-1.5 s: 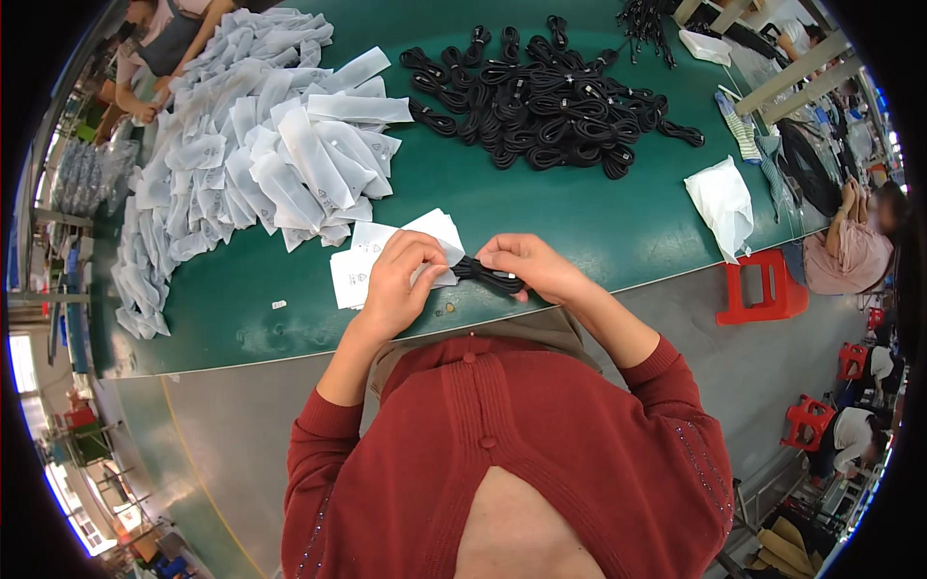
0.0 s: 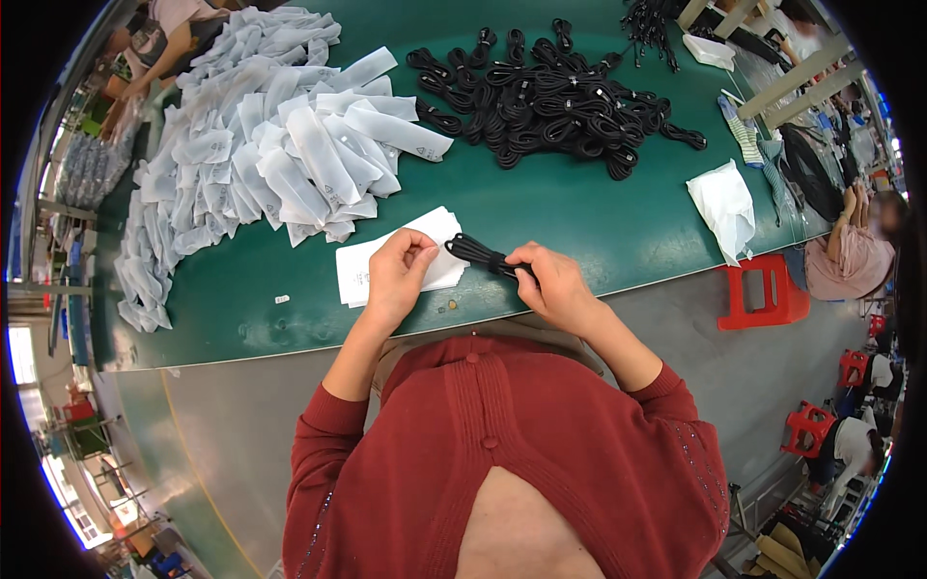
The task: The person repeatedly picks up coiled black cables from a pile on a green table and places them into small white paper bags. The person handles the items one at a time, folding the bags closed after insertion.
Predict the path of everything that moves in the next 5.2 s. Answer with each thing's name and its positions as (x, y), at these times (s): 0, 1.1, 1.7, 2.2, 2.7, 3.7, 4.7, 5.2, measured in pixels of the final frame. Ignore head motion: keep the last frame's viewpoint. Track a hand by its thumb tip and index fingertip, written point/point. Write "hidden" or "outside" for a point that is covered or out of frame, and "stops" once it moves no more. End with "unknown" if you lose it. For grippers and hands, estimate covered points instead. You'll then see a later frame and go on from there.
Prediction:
small white bag: (406, 255) (339, 144) (407, 153) stops
coiled black cable: hidden (602, 153) (559, 208) (492, 260) (465, 245) hidden hidden hidden
small white bag: hidden (403, 255) (400, 257) (401, 256) (426, 250) (375, 141) stops
coiled black cable: hidden hidden (506, 175) (506, 175) (506, 175) (493, 251) (474, 236) (548, 217)
small white bag: hidden hidden hidden hidden hidden (401, 256) (407, 243) (425, 236)
left hand: (434, 251)/(430, 248) (308, 147)/(300, 131) (438, 255)/(433, 254) (440, 255)/(435, 251) (438, 232)/(432, 226) (435, 252)/(431, 249) (413, 243)/(408, 240) (444, 233)/(437, 230)
right hand: (517, 271)/(515, 256) (576, 160)/(595, 148) (561, 217)/(558, 204) (503, 245)/(499, 260) (479, 264)/(472, 234) (508, 258)/(514, 246) (500, 249)/(489, 231) (550, 232)/(568, 198)

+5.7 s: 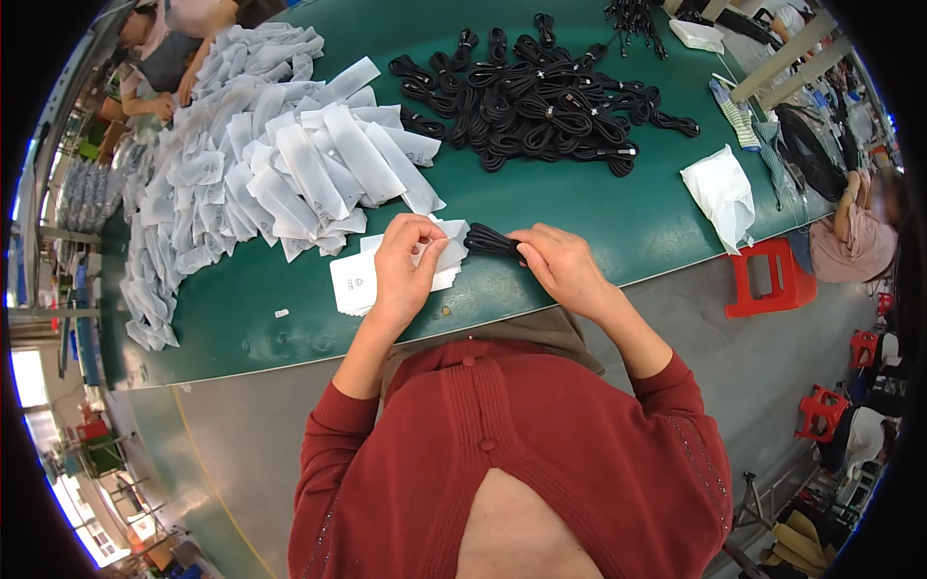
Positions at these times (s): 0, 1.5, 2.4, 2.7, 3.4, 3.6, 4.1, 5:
small white bag: (420, 245) (361, 127) hidden hidden hidden hidden hidden hidden
coiled black cable: hidden (431, 125) (456, 138) (467, 183) (476, 223) (475, 241) (473, 256) hidden
small white bag: hidden (398, 264) (398, 264) (398, 264) (390, 261) (390, 265) (386, 255) (301, 190)
left hand: (442, 243)/(437, 239) (426, 170)/(417, 127) (361, 139)/(353, 114) (427, 301)/(417, 224) (429, 247)/(424, 242) (424, 248)/(419, 247) (438, 260)/(434, 256) (441, 257)/(435, 247)
right hand: (522, 247)/(513, 237) (455, 141)/(445, 112) (486, 145)/(480, 129) (496, 196)/(494, 188) (504, 235)/(494, 216) (504, 255)/(494, 232) (487, 249)/(473, 245) (534, 163)/(537, 156)

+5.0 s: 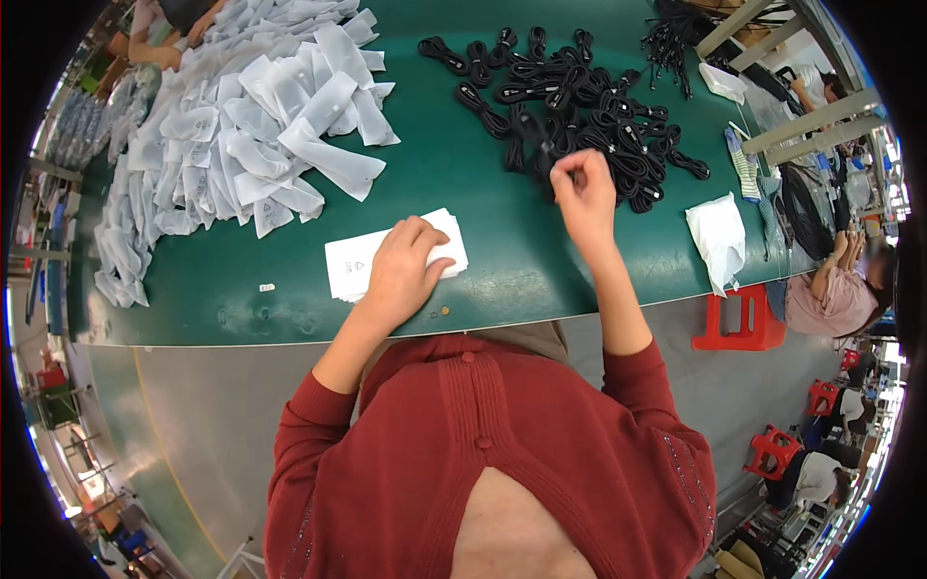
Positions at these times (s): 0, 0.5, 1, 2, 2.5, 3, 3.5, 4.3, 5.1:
coiled black cable: (545, 159) (486, 258) (471, 261) hidden hidden hidden hidden hidden hidden
small white bag: (391, 255) (392, 256) (406, 248) (326, 145) (326, 145) hidden hidden hidden hidden
coiled black cable: (514, 140) (514, 140) (514, 140) (493, 248) (484, 274) (367, 133) hidden hidden hidden
small white bag: hidden hidden hidden (392, 255) (408, 256) (352, 152) (315, 137) (338, 150) (338, 150)
coiled black cable: (482, 110) (482, 110) (482, 110) (482, 110) (482, 110) (472, 109) (475, 141) (488, 254) (490, 245)
left hand: (444, 253)/(441, 243) (429, 243)/(424, 241) (442, 254)/(441, 254) (435, 250)/(430, 247) (450, 263)/(447, 262) (335, 132)/(339, 129) (267, 102)/(271, 94) (433, 254)/(428, 249) (419, 253)/(418, 250)
right hand: (554, 177)/(559, 171) (520, 287)/(516, 285) (476, 273)/(477, 246) (521, 265)/(514, 251) (497, 277)/(491, 262) (465, 131)/(478, 111) (482, 161)/(488, 141) (498, 268)/(493, 239) (500, 246)/(491, 244)

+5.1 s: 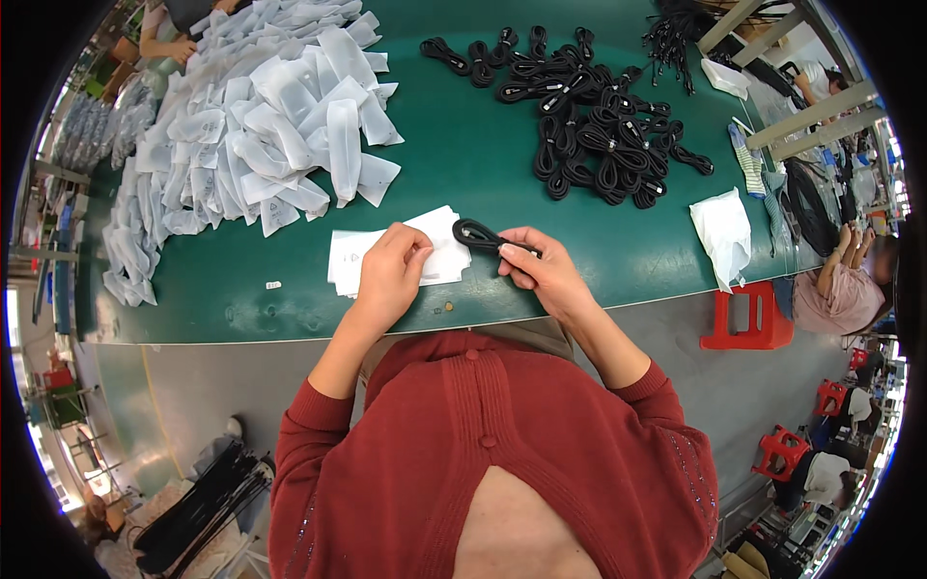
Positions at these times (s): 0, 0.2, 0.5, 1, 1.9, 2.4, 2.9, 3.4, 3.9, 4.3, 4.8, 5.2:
coiled black cable: (492, 240) (491, 249) (474, 263) (487, 235) (477, 259) (474, 259) (467, 237) (432, 208) hidden hidden hidden hidden
small white bag: (395, 250) (397, 252) (397, 251) (398, 252) (398, 254) (398, 254) (421, 252) (432, 205) (347, 96) stops
coiled black cable: hidden hidden hidden hidden hidden (545, 151) (545, 151) (545, 151) (540, 150) (539, 177) (499, 239) (482, 272)
left hand: (424, 251)/(422, 247) (426, 249)/(422, 248) (424, 248)/(420, 248) (420, 251)/(415, 251) (425, 249)/(420, 248) (434, 261)/(431, 257) (426, 227)/(420, 225) (426, 157)/(433, 159) (428, 235)/(426, 214) (449, 259)/(445, 253) (440, 251)/(435, 247) (450, 264)/(448, 260)
right hand: (503, 243)/(495, 241) (497, 258)/(497, 245) (487, 280)/(482, 261) (484, 255)/(495, 228) (490, 270)/(489, 248) (492, 260)/(485, 263) (473, 254)/(470, 215) (454, 212)/(444, 177) (519, 175)/(532, 161) (544, 194)/(548, 173) (506, 251)/(503, 229) (491, 253)/(486, 254)

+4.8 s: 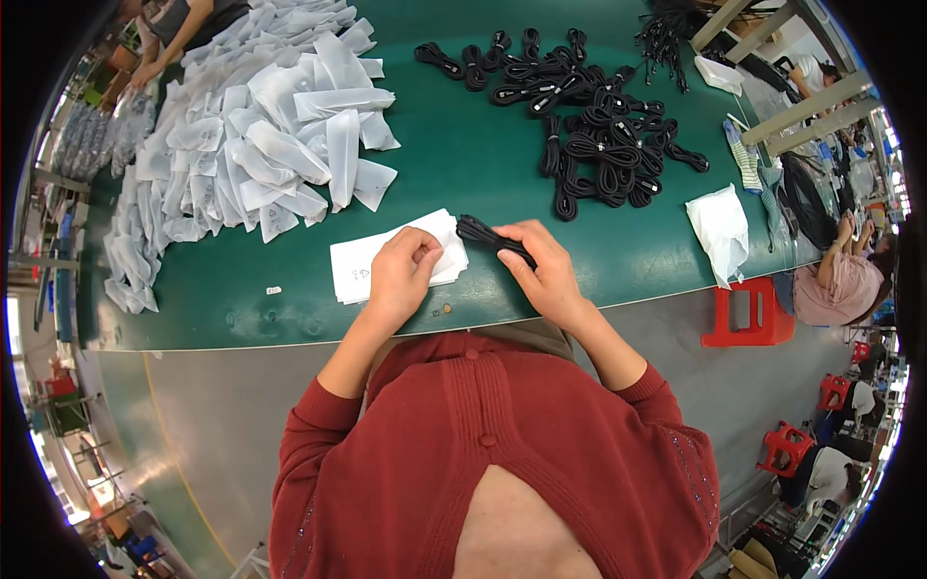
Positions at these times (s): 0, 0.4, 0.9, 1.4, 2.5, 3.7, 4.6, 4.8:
coiled black cable: (495, 240) (479, 273) hidden hidden hidden hidden hidden hidden
small white bag: (397, 256) (410, 260) (412, 215) (335, 156) (335, 156) (335, 156) hidden hidden
coiled black cable: (565, 190) (565, 190) (560, 194) (556, 197) (485, 275) (456, 260) hidden hidden
small white bag: hidden hidden hidden (397, 257) (398, 260) (418, 262) (318, 158) (318, 158)
coiled black cable: (550, 146) (550, 146) (550, 146) (534, 160) (517, 172) (517, 172) (495, 239) (480, 255)
left hand: (438, 254)/(432, 250) (448, 267)/(446, 262) (379, 190)/(382, 192) (448, 265)/(441, 246) (444, 271)/(443, 267) (436, 244)/(430, 242) stops
right hand: (503, 252)/(499, 230) (488, 255)/(483, 255) (518, 203)/(529, 180) (562, 222)/(568, 200) (504, 254)/(489, 264) (469, 275)/(460, 246) (499, 249)/(501, 227) (493, 268)/(487, 247)

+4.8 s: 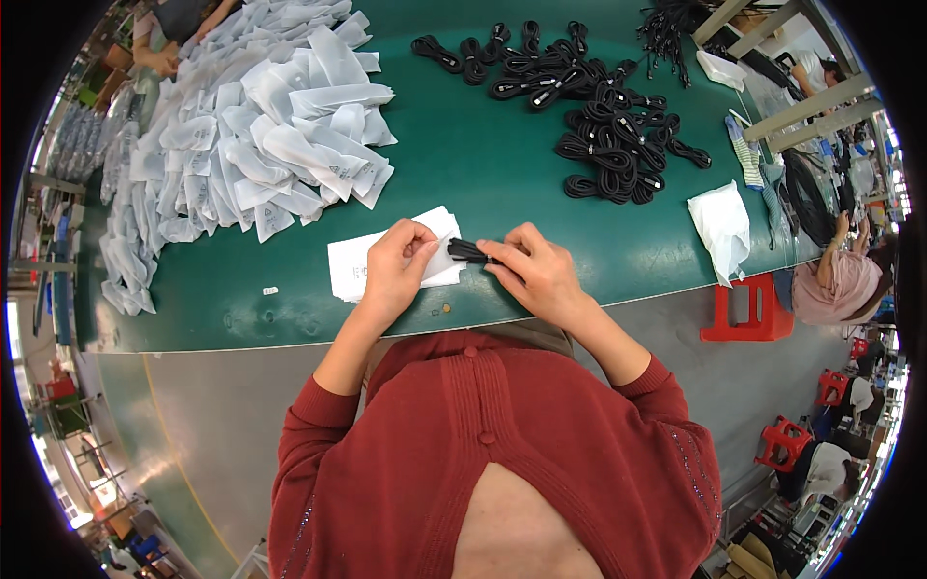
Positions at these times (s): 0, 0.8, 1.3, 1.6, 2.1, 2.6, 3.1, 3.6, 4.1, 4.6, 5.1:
small white bag: (395, 255) (330, 136) (392, 124) stops
coiled black cable: (587, 151) (587, 151) (523, 206) (490, 258) (474, 270) (364, 170) hidden hidden hidden hidden hidden
small white bag: hidden (394, 255) (394, 255) (397, 255) (406, 254) (360, 173) (309, 197) stops
coiled black cable: hidden hidden (596, 189) (596, 189) (596, 189) (594, 197) (571, 225) (493, 249) (497, 243) (488, 274) (439, 229)
small white bag: hidden hidden hidden hidden hidden (399, 252) (399, 252) (396, 253) (397, 253) (404, 253) (423, 240)
coiled black cable: hidden hidden hidden hidden hidden hidden (543, 184) (509, 172) stops
left hand: (434, 248)/(430, 245) (292, 132)/(292, 117) (443, 260)/(441, 253) (435, 254)/(431, 251) (447, 261)/(444, 258) (327, 141)/(346, 131) (420, 245)/(417, 226) (438, 251)/(431, 247) (432, 252)/(430, 248) (446, 269)/(444, 265) (413, 219)/(405, 218)
right hand: (493, 266)/(487, 245) (590, 165)/(604, 132) (544, 217)/(542, 213) (515, 259)/(515, 259) (480, 278)/(472, 255) (561, 203)/(581, 191) (579, 248)/(583, 225) (525, 269)/(510, 243) (529, 261)/(512, 237) (509, 264)/(482, 264) (491, 233)/(471, 205)

